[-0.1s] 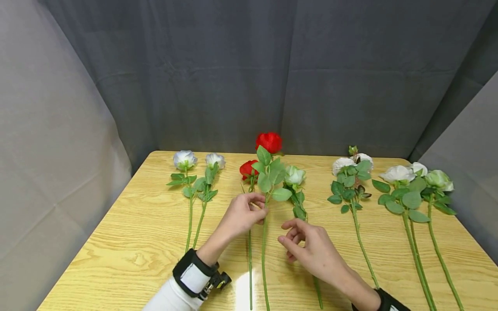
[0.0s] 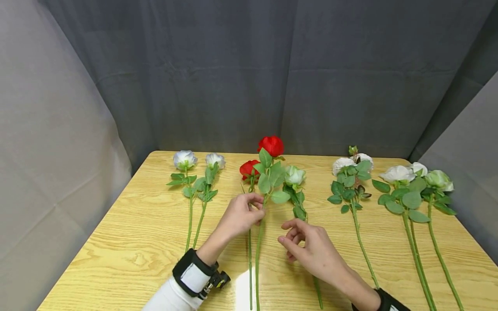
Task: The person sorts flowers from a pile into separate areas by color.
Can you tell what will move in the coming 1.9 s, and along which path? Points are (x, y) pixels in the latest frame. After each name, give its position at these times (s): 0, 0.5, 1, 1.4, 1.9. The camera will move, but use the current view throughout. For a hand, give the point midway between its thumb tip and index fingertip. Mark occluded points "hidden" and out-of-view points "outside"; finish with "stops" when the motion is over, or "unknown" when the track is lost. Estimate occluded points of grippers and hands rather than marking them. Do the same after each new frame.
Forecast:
red rose: (266, 199) (256, 209) (252, 213) stops
left hand: (266, 206) (256, 214) (252, 215) (255, 217) (255, 218)
right hand: (279, 232) (280, 233) (281, 232) (283, 231) (301, 228)

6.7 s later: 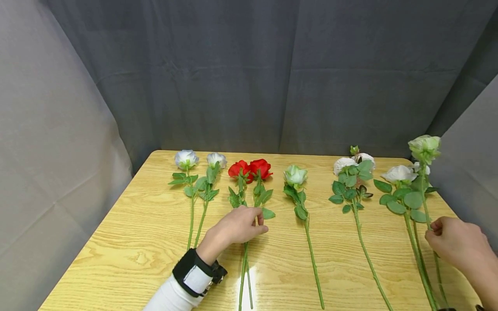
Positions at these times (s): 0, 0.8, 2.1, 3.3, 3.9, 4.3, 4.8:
pale green rose: (426, 210) (384, 200) (334, 200) (285, 209) (289, 212) (289, 213) (299, 213)
left hand: (266, 228) (269, 224) (281, 206) (286, 194) (291, 206) (292, 207) (294, 210)
right hand: (435, 232) (386, 215) (334, 216) (287, 238) (288, 230) (289, 232) (298, 226)

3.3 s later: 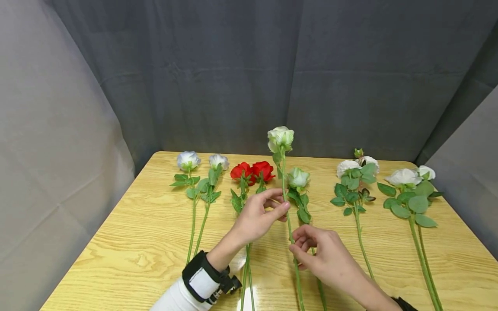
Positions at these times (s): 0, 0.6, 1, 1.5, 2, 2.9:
pale green rose: (288, 212) (292, 216) (292, 216) (302, 217) (314, 219) (310, 225)
left hand: (289, 197) (294, 209) (295, 210) (297, 213) (299, 218) (302, 230)
right hand: (290, 242) (291, 233) (292, 235) (301, 230) (311, 222) (311, 226)

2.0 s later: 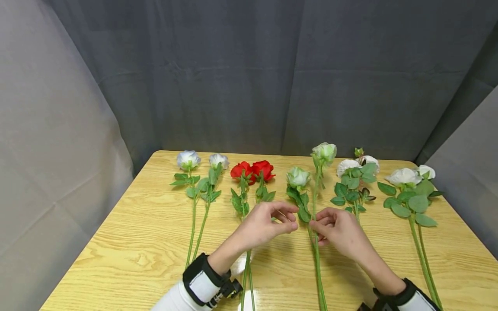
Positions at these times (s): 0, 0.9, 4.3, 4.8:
large white rose: (412, 229) (412, 229) hidden (403, 207)
left hand: (299, 218) (302, 230) unknown

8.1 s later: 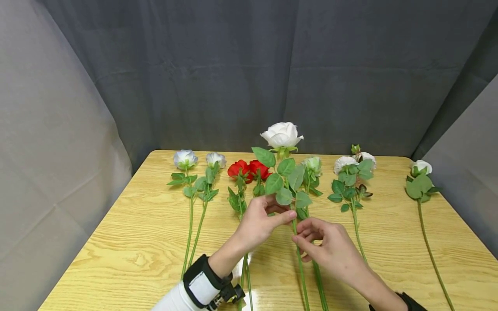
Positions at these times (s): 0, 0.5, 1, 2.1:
large white rose: (294, 214) (306, 210) (334, 207) (367, 218)
left hand: (296, 208) (298, 212) (299, 224) (302, 230)
right hand: (294, 235) (306, 226) (331, 212) (367, 218)

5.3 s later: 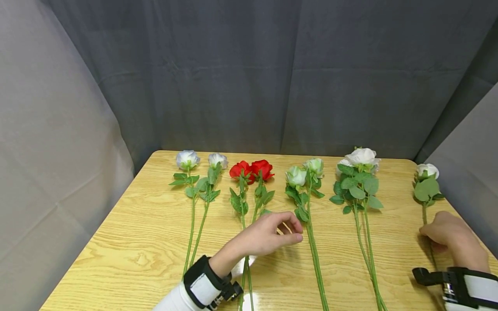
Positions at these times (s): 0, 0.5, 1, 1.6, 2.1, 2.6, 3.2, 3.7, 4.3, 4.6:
small white rosebud: hidden hidden hidden (413, 203) (387, 197) (368, 197) (337, 203) (310, 208) (295, 213) (291, 215)
left hand: (303, 235) (302, 235) (301, 234) (301, 233) (301, 233) (301, 233) (301, 228) (301, 210) (296, 203) (294, 203)

